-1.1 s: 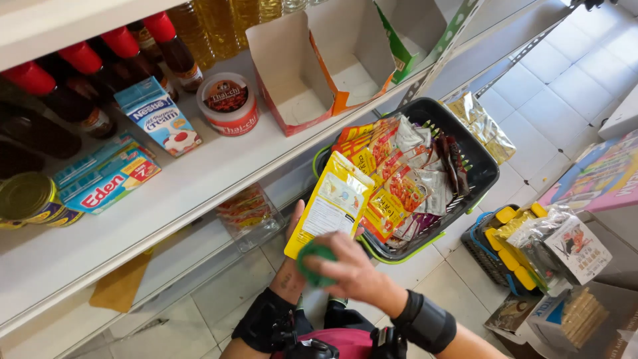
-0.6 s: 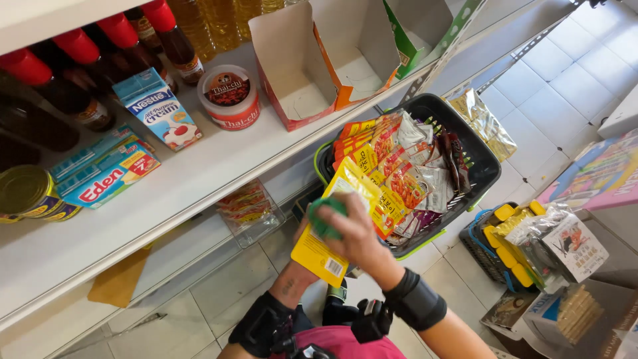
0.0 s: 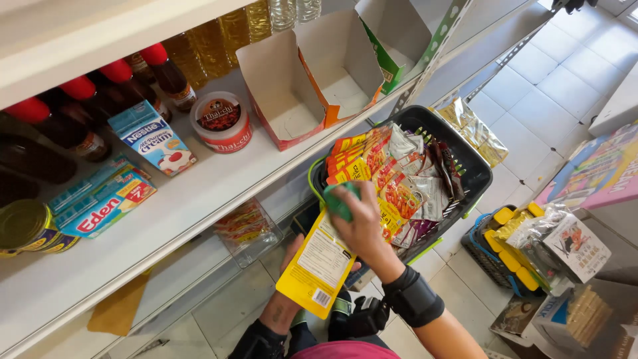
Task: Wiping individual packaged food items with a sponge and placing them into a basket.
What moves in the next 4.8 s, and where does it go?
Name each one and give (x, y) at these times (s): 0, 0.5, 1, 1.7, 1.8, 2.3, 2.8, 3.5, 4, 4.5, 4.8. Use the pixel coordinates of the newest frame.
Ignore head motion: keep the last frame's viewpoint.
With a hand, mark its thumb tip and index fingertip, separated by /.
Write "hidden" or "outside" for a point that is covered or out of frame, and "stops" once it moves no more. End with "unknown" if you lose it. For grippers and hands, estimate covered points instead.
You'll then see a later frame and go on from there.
green sponge: (341, 200) (344, 197) (373, 200) (353, 215) (336, 247) (326, 269) (339, 207) (362, 215) (327, 275) (283, 230) (274, 248)
orange and yellow sauce pouch: (321, 259) (318, 265) (316, 247) (318, 235) (318, 233) (316, 220) (321, 258) (307, 247) (297, 282) (247, 232) (251, 231)
left hand: (295, 232)/(335, 229) (296, 250)/(341, 244) (284, 240)/(310, 236) (288, 225)/(324, 217) (287, 225)/(323, 216) (286, 219)/(322, 210) (292, 232)/(323, 224) (282, 233)/(321, 227) (277, 273)/(260, 244) (221, 244)/(219, 243) (231, 240)/(227, 242)
right hand: (329, 215)/(332, 193) (333, 210)/(335, 187) (360, 207)/(368, 190) (341, 228)/(344, 210) (333, 257)/(330, 239) (326, 280)/(319, 261) (328, 227)/(324, 205) (350, 221)/(354, 204) (304, 278)/(294, 265) (268, 233)/(273, 220) (264, 234)/(268, 235)

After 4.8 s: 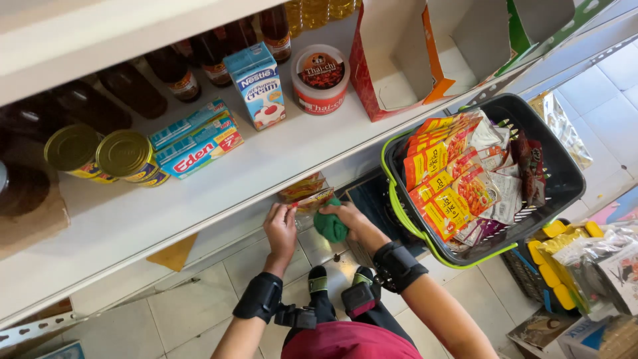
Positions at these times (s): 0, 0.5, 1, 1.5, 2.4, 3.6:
green sponge: (330, 222) (320, 225) (344, 228) (527, 256) (532, 235) (479, 208)
orange and yellow sauce pouch: (460, 202) (460, 202) (460, 202) (458, 208) (478, 227) (405, 253)
left hand: (294, 207)/(290, 208) (292, 205)/(289, 202) (293, 219)/(285, 209) (450, 224)/(440, 204) (461, 228)/(474, 203) (388, 210)/(437, 213)
right hand: (324, 207)/(325, 207) (314, 212)/(317, 201) (339, 218)/(343, 199) (549, 246)/(517, 227) (519, 252)/(548, 211) (453, 217)/(478, 199)

